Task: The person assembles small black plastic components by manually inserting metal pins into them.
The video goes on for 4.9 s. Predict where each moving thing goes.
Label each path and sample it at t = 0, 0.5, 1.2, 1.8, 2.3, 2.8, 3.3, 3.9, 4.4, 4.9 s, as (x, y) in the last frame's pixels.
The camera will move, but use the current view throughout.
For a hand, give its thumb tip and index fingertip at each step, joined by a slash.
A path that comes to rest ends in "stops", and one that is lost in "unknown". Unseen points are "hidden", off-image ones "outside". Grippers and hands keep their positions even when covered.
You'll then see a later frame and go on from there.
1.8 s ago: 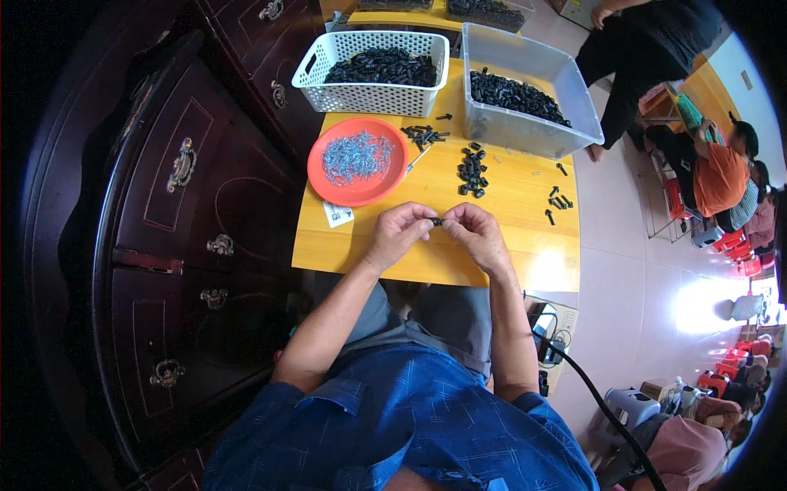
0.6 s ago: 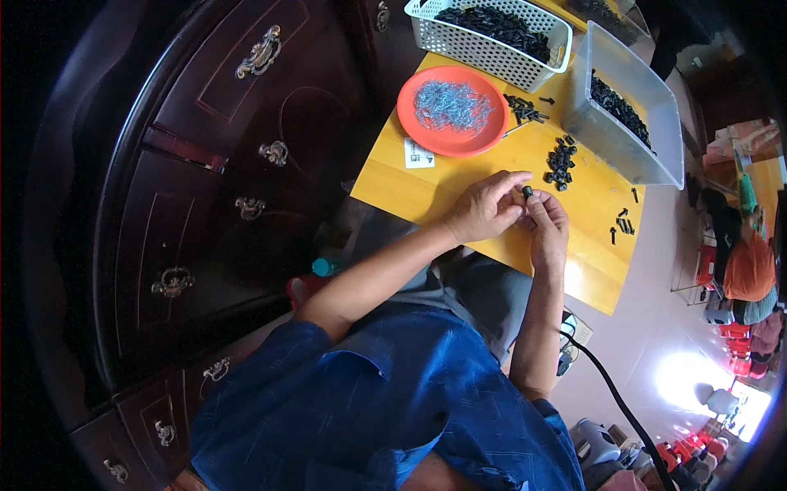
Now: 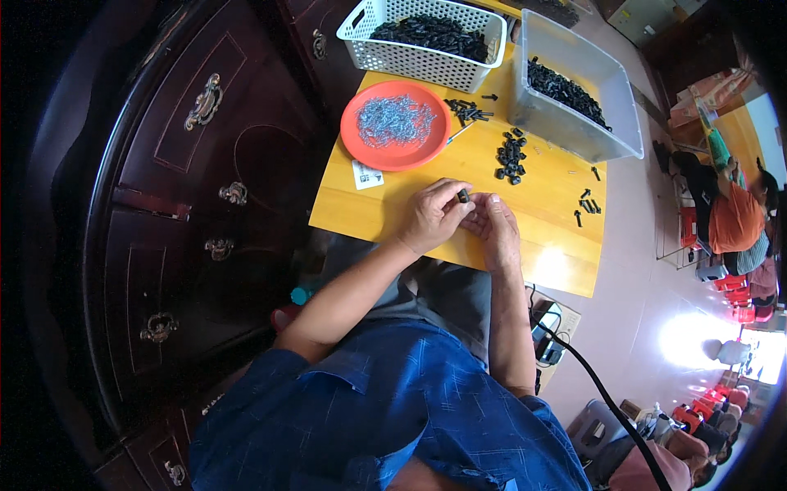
small black plastic component: (464, 195) (473, 155) hidden hidden hidden hidden hidden hidden hidden hidden
small black plastic housing: hidden hidden (501, 174) (477, 194) (463, 200) (462, 192) (455, 185) (462, 195) stops
left hand: (468, 205)/(468, 189) (462, 198)/(460, 176) (463, 201)/(467, 193) (464, 203)/(467, 190) (461, 207)/(463, 196) (456, 197)/(459, 190) (449, 190)/(452, 182) (455, 199)/(460, 191) (458, 204)/(462, 196) (453, 197)/(457, 190)
right hand: (493, 196)/(471, 196) (477, 156)/(470, 163) (506, 183)/(510, 172) (484, 191)/(487, 188) (473, 194)/(476, 200) (535, 152)/(540, 150) (502, 177)/(504, 173) (472, 200)/(476, 196) (490, 180)/(489, 185) (520, 156)/(524, 152)

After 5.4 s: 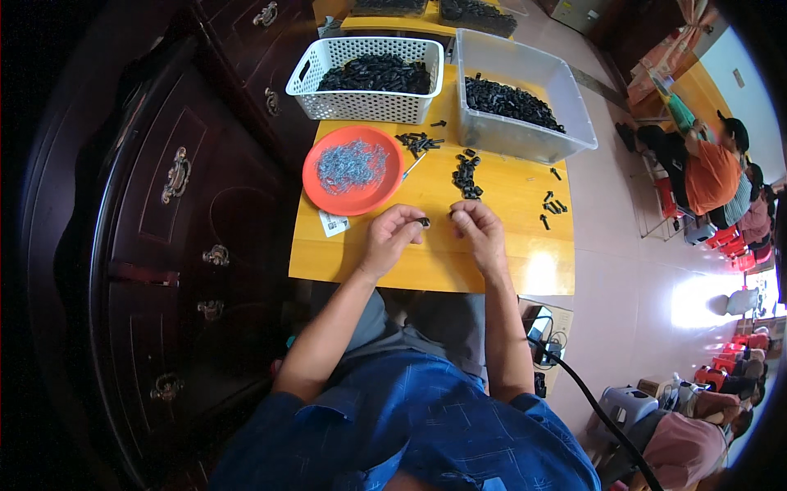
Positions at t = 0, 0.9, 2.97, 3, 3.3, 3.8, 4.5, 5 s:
small black plastic housing: (424, 221) (428, 227) (421, 228) (419, 228) (423, 225) (427, 150) hidden hidden
small black plastic cap: (451, 214) (434, 227) hidden hidden hidden hidden hidden hidden
right hand: (455, 215)/(454, 211) (439, 227)/(437, 223) (434, 221)/(420, 229) (432, 222)/(418, 229) (425, 228)/(421, 235) (430, 148)/(426, 156) (412, 108)/(419, 92) (475, 200)/(482, 193)

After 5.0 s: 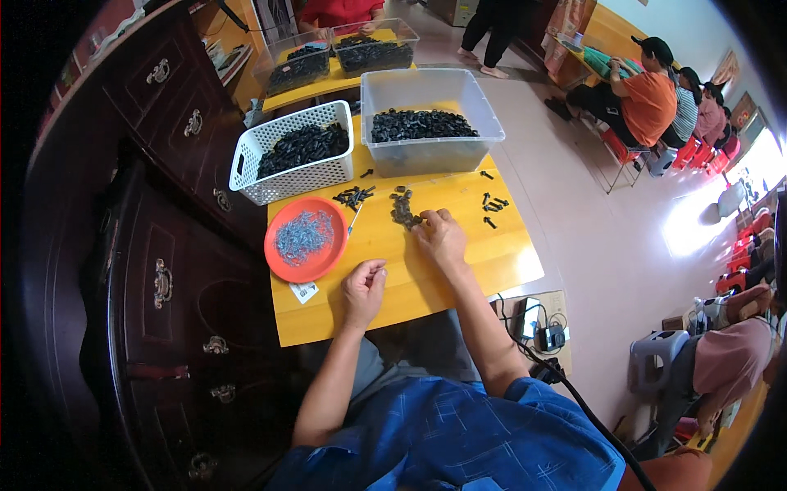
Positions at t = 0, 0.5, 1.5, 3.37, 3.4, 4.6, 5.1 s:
small black plastic housing: (417, 220) (418, 223) (392, 270) (382, 267) (382, 268) (382, 265) (389, 267)
right hand: (420, 228)/(424, 219) (420, 224)/(423, 221) (395, 274)/(394, 266) (469, 193)/(469, 184) (470, 192)/(470, 184) (405, 250)/(403, 247) (398, 263)/(398, 262)

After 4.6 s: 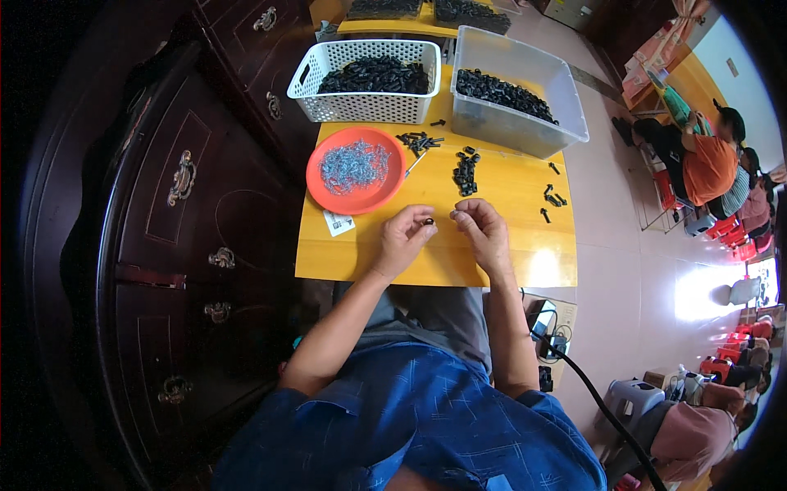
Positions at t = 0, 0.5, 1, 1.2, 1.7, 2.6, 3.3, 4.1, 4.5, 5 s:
small black plastic cap: hidden hidden hidden hidden hidden (473, 184) (439, 221) (442, 225) (441, 227) hidden
right hand: (459, 214)/(458, 210) (448, 224)/(447, 224) (445, 228)/(445, 227) (446, 227)/(447, 227) (449, 211)/(451, 212) (476, 183)/(477, 186) (446, 222)/(442, 220) (447, 226)/(447, 224) (444, 228)/(446, 226) (439, 227)/(440, 227)

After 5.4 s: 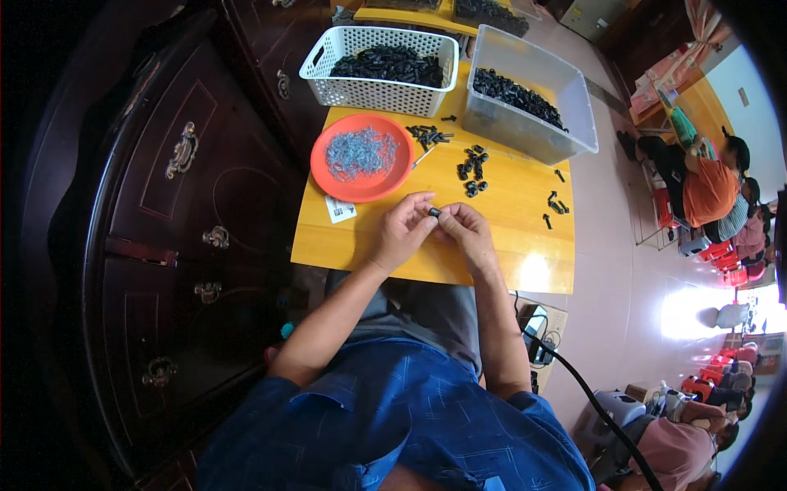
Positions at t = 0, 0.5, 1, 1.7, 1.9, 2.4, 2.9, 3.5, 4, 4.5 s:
small black plastic housing: (434, 212) (430, 213) (430, 215) (438, 73) hidden hidden hidden hidden hidden hidden
small black plastic housing: hidden hidden hidden hidden hidden hidden (459, 176) (458, 171) (448, 189) (438, 208)
left hand: (433, 219)/(432, 200) (435, 221)/(433, 204) (437, 224)/(435, 208) (436, 224)/(439, 206) (436, 222)/(437, 209) (434, 224)/(436, 214) (433, 225)/(434, 216) (461, 191)/(468, 177) (452, 191)/(453, 184) (439, 211)/(442, 208)
right hand: (442, 214)/(438, 216) (460, 209)/(437, 215) (457, 208)/(440, 214) (437, 86)/(438, 71) (447, 89)/(451, 73) (505, 157)/(503, 150) (489, 153)/(488, 149) (491, 199)/(493, 197) (491, 199)/(492, 193) (474, 209)/(474, 203)

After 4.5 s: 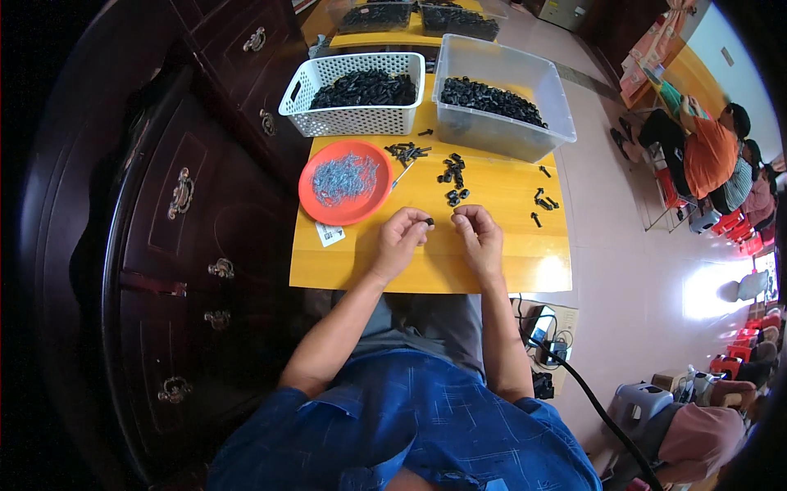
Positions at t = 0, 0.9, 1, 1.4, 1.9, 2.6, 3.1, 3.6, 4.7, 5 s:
small black plastic housing: (429, 221) (438, 224) (441, 227) stops
small black plastic cap: hidden hidden hidden hidden hidden hidden hidden (467, 178) (444, 229) (444, 232)
left hand: (424, 224)/(427, 221) (433, 234)/(437, 221) (436, 232)/(437, 221) (440, 238)/(440, 231) (439, 241)/(442, 234) (438, 241)/(442, 235) (434, 233)/(436, 227) stops
right hand: (459, 218)/(459, 212) (453, 233)/(453, 229) (455, 232)/(454, 228) (454, 234)/(457, 231) (451, 237)/(453, 237) (455, 223)/(459, 221) (466, 180)/(477, 181) (465, 179)/(475, 180) (448, 233)/(448, 229) (447, 234)/(448, 232)

